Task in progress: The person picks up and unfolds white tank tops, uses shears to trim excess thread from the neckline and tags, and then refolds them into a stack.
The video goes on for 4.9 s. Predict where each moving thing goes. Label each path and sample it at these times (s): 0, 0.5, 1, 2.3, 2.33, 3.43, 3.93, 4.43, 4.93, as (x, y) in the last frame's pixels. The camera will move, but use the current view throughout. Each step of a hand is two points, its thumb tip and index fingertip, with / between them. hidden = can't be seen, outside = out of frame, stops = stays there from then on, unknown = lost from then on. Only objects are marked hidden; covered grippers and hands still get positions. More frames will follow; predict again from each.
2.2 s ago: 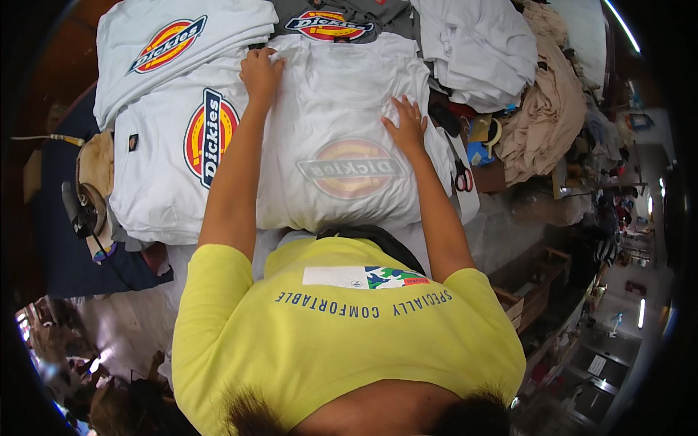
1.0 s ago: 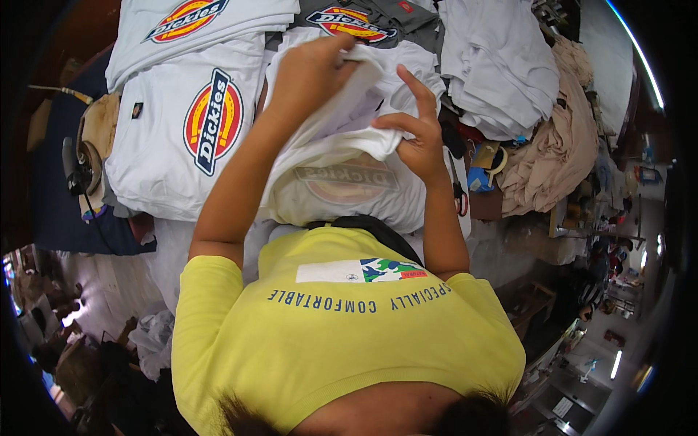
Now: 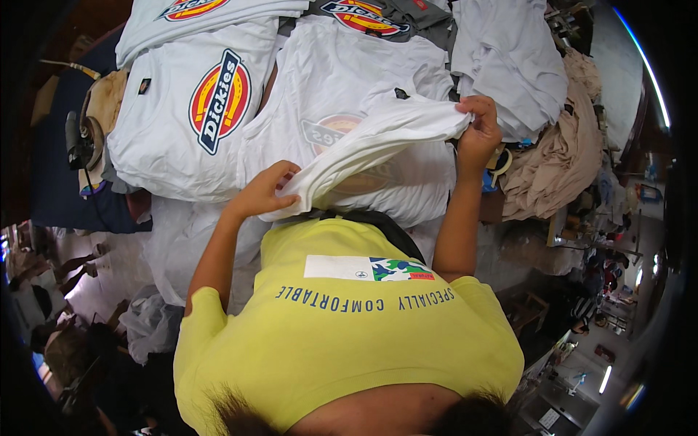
stack of white tank tops: (360, 136) (334, 123) (340, 124) (359, 131) (361, 131) (356, 115) (358, 125) (355, 120) (358, 134)
left hand: (301, 204)/(302, 168) (254, 198)/(253, 187) (269, 58)/(266, 54) (339, 80)/(328, 82) (336, 68)/(324, 71) (357, 45)/(351, 38) (304, 41)/(298, 36) (347, 42)/(354, 35) (320, 102)/(314, 82)
right hand: (458, 114)/(460, 105) (427, 68)/(427, 58) (425, 101)/(423, 94) (424, 143)/(430, 137) (423, 144)/(429, 137) (409, 127)/(426, 119) (419, 134)/(441, 120) (408, 135)/(432, 132) (417, 139)/(444, 140)

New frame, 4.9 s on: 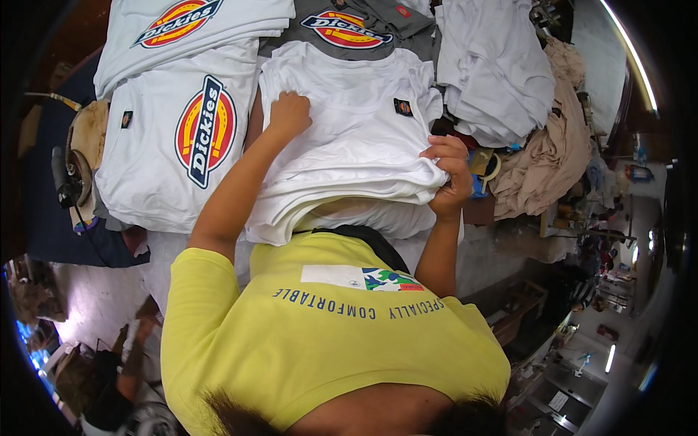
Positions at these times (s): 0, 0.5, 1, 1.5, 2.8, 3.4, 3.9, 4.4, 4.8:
stack of white tank tops: (349, 158) (345, 157) (342, 157) (343, 182) (346, 165) (344, 165) (347, 176) (351, 173) (305, 159)
left hand: (307, 122)/(299, 102) (305, 73)/(303, 70) (286, 67)/(271, 57) (432, 162)/(424, 150) (314, 45)/(303, 39) (272, 69)/(264, 62) (354, 96)/(350, 82) (291, 59)/(278, 48) (251, 66)/(254, 64)
right hand: (410, 166)/(437, 166) (415, 166)/(439, 167) (413, 168)/(437, 169) (408, 169)/(425, 160) (404, 176)/(416, 161) (403, 176)/(423, 155) (401, 178)/(411, 158) (420, 166)/(433, 153) (300, 74)/(317, 38)

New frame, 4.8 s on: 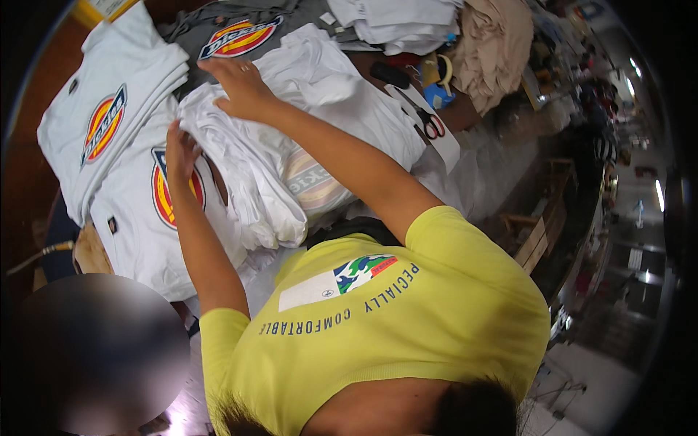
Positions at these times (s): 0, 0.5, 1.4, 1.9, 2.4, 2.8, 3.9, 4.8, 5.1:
stack of white tank tops: (273, 163) (293, 140) stops
black and red handled shears: (423, 116) (423, 116) (432, 107) (463, 113) stops
ballpoint pen: hidden hidden hidden hidden (462, 34) (446, 113) (412, 95) (431, 99) (426, 112)
left hand: (178, 122)/(182, 118) (212, 152)/(175, 145) (355, 53)/(336, 35) (409, 134)/(409, 117) (410, 134)/(409, 116) (430, 141)/(419, 136) (405, 134)/(400, 123) (404, 126)/(399, 116) (404, 127)/(397, 116)
right hand: (215, 101)/(205, 65) (355, 136)/(357, 120) (426, 122)/(422, 106) (455, 88)/(455, 82) (465, 32)/(466, 30) (453, 109)/(450, 113) (391, 93)/(400, 101) (427, 85)/(414, 100) (425, 96)/(413, 113)

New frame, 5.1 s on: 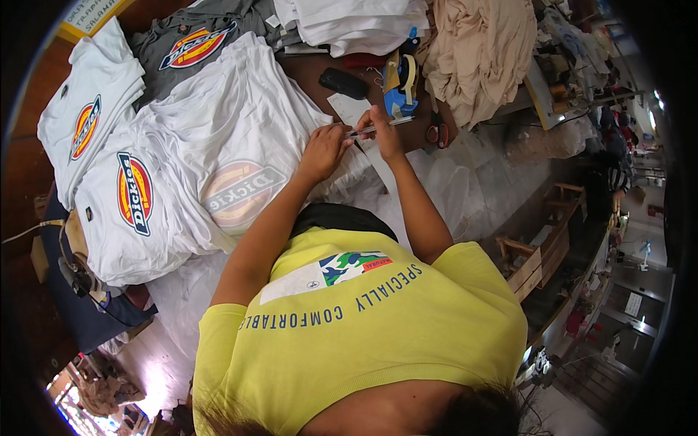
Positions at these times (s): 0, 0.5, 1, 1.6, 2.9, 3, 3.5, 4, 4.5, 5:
white tank top: hidden hidden hidden (230, 160) (138, 282) (156, 233) (210, 165) (212, 156) (201, 130) (200, 130)
ballpoint pen: (378, 126) (384, 87) hidden hidden hidden hidden hidden hidden hidden hidden
left hand: (350, 142)/(346, 130) (354, 144)/(344, 119) (354, 148)/(350, 124) (185, 250)/(179, 234) (96, 332)/(83, 328) (56, 275)/(46, 251) (141, 228)/(129, 224) (128, 248)/(127, 253) (131, 188)/(132, 184) (222, 184)/(226, 186)
right hand: (375, 107)/(361, 127) (368, 78)/(367, 87) (410, 18)/(417, 27) (309, 143)/(307, 118) (532, 45)/(529, 18) outside (325, 96)/(324, 91) (329, 130)/(338, 124) (381, 113)/(384, 113) (435, 120)/(442, 111)

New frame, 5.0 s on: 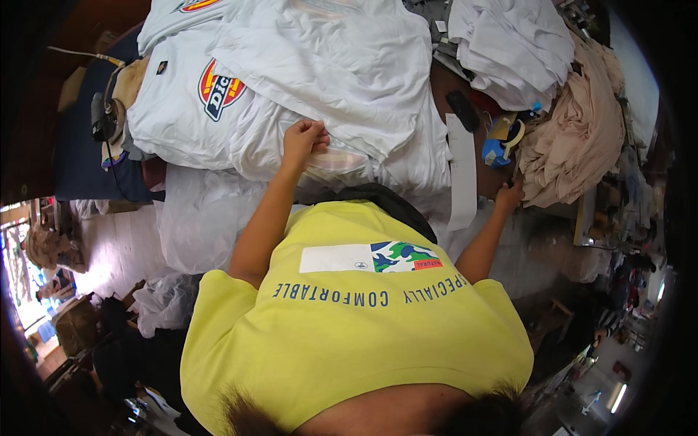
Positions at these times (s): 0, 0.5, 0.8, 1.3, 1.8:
white tank top: (333, 65) (331, 59) (337, 50) (330, 52) (329, 52)
black and red handled shears: (513, 180) (504, 205) (502, 187) (387, 148) (373, 151)
left hand: (321, 122)/(320, 127) (315, 113)/(314, 124) (265, 50)/(284, 56) (318, 106)/(322, 105) (342, 129)/(339, 113)
right hand: (506, 183)/(514, 180) (504, 208)/(508, 198) (499, 202)/(507, 176) (394, 176)/(393, 148) (372, 187)/(393, 154)

